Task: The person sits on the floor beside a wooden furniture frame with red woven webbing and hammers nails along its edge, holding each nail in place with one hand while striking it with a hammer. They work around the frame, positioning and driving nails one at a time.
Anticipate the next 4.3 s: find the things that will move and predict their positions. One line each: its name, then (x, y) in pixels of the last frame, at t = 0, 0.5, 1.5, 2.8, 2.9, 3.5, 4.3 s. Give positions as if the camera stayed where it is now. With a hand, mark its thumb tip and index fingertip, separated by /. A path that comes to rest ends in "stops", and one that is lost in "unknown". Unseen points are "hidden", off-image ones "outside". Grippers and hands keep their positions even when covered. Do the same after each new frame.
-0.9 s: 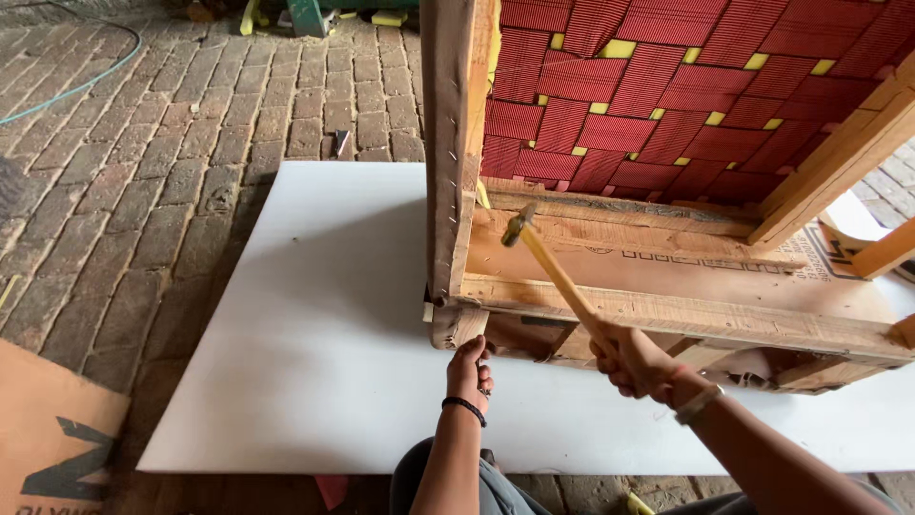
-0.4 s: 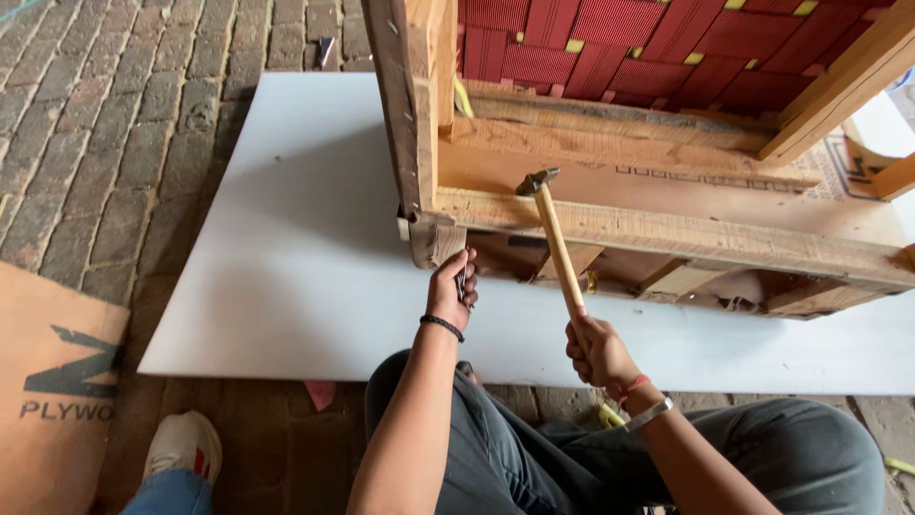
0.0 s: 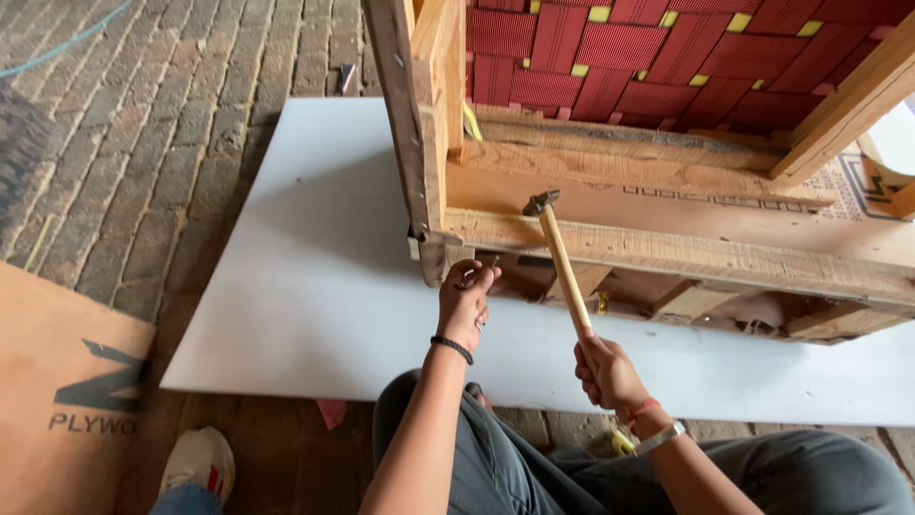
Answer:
hammer with wooden handle: (566, 278) (602, 226) (602, 135) (581, 160) (586, 173) (597, 159) (890, 131)
bunch of small metal nails: (470, 279) (505, 147) (512, 152) (439, 276) (445, 272) (450, 268) (451, 267)
left hand: (486, 272)/(482, 266) (511, 143)/(509, 141) (517, 146)/(514, 145) (455, 250)/(453, 246) (459, 252)/(455, 253) (470, 247)/(466, 256) (470, 248)/(468, 256)
right hand: (589, 324)/(584, 358) (590, 317)/(591, 313) (609, 215)/(598, 241) (624, 209)/(613, 231) (611, 227)/(605, 259) (648, 227)/(633, 267) (816, 149)/(730, 157)

